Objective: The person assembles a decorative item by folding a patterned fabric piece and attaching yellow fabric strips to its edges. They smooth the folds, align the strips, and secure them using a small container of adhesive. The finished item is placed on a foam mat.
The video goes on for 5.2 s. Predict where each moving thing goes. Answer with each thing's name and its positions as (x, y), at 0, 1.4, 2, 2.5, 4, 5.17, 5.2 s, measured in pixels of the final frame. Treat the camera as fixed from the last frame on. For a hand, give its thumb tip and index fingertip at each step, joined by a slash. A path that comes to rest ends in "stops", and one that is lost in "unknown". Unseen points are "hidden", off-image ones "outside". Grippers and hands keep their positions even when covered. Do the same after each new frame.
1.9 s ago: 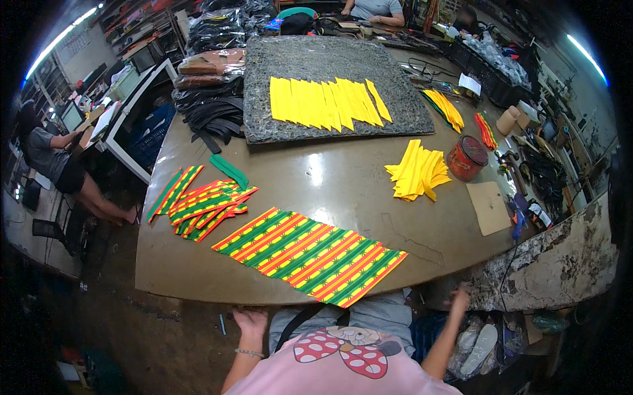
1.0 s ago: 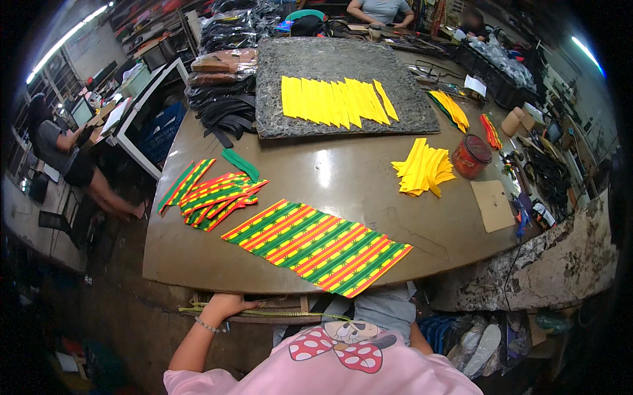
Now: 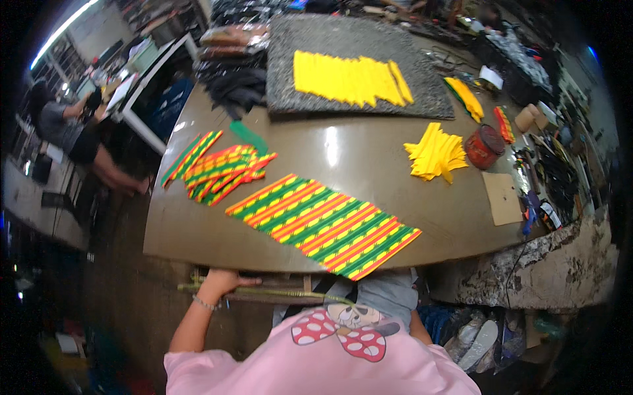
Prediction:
left hand: (257, 283)/(248, 254) (284, 313)/(270, 309) (288, 286)/(276, 270) (410, 291)/(440, 263) (330, 239)/(338, 232) (348, 225)/(350, 232) (347, 227)/(349, 236)
right hand: (407, 290)/(401, 299) (411, 290)/(407, 298) (407, 288)/(403, 294) (407, 296)/(395, 282) (323, 298)/(325, 241) (311, 284)/(315, 264) (311, 287)/(314, 266)

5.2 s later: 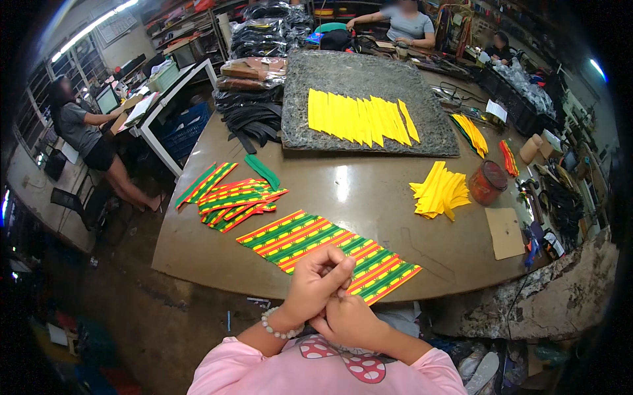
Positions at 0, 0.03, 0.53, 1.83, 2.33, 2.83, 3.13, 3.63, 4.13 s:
left hand: (350, 260)/(352, 266) (348, 262)/(351, 270) (353, 254)/(369, 271) (366, 235)/(344, 293) (385, 248)/(417, 244) (374, 267)/(420, 274) (390, 273)/(424, 267) (390, 270)/(400, 246) (393, 266)/(409, 254)
right hand: (313, 312)/(318, 294) (312, 315)/(317, 297) (341, 297)/(345, 284) (350, 333)/(349, 342) (406, 301)/(397, 249) (354, 321)/(364, 281) (370, 318)/(356, 294) (392, 305)/(380, 250) (413, 304)/(391, 249)

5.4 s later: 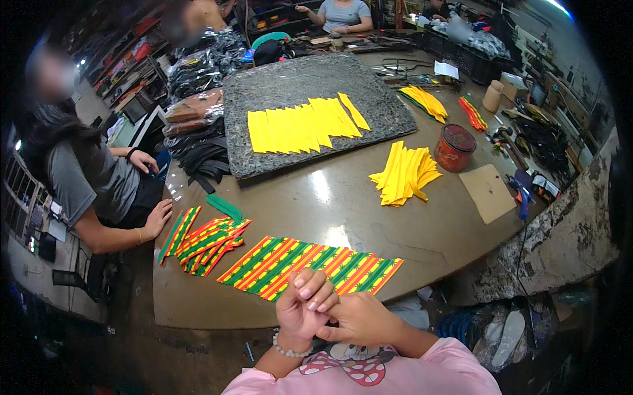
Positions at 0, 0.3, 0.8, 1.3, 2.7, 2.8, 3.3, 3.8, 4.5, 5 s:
large striped patterned fabric piece: (311, 265) (311, 265) (311, 265) (311, 265) (311, 265) (311, 265) (311, 265) (311, 265) (315, 279) (319, 273)
left hand: (284, 270)/(292, 286) (259, 263)/(269, 291) (365, 339)/(376, 271) (464, 381)/(516, 298) (453, 383)/(514, 323) (448, 388)/(523, 325) (454, 335)/(478, 293) (442, 334)/(468, 301) (248, 264)/(238, 257) (251, 272)/(251, 269)
right hand: (310, 338)/(321, 314) (297, 341)/(297, 308) (365, 346)/(384, 247) (525, 294)/(514, 232) (529, 299)/(535, 241) (530, 309)/(545, 254) (525, 289)/(510, 238) (462, 246)/(428, 214) (386, 273)/(393, 249) (402, 265)/(410, 254)

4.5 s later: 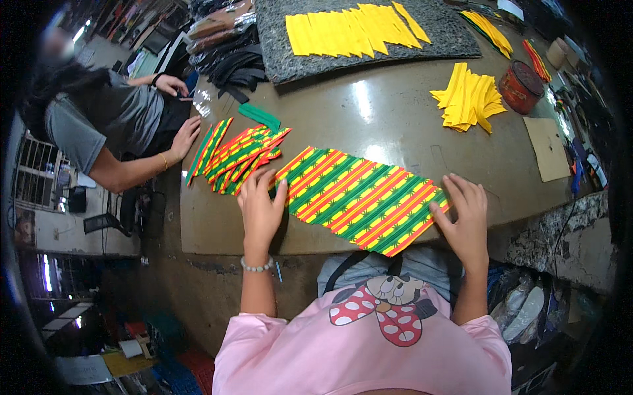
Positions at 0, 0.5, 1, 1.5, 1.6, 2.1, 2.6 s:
large striped patterned fabric piece: (360, 200) (365, 196) (358, 175) (355, 174) (353, 179) hidden (545, 78)
left hand: (284, 180)/(273, 171) (288, 190)/(288, 186) (319, 227)/(303, 197) (289, 212)/(269, 190) (286, 218)/(276, 200) unknown
right hand: (438, 206)/(449, 180) (457, 201)/(466, 190) (385, 179)/(390, 147) (408, 173)/(421, 165) (403, 166)/(413, 160) unknown

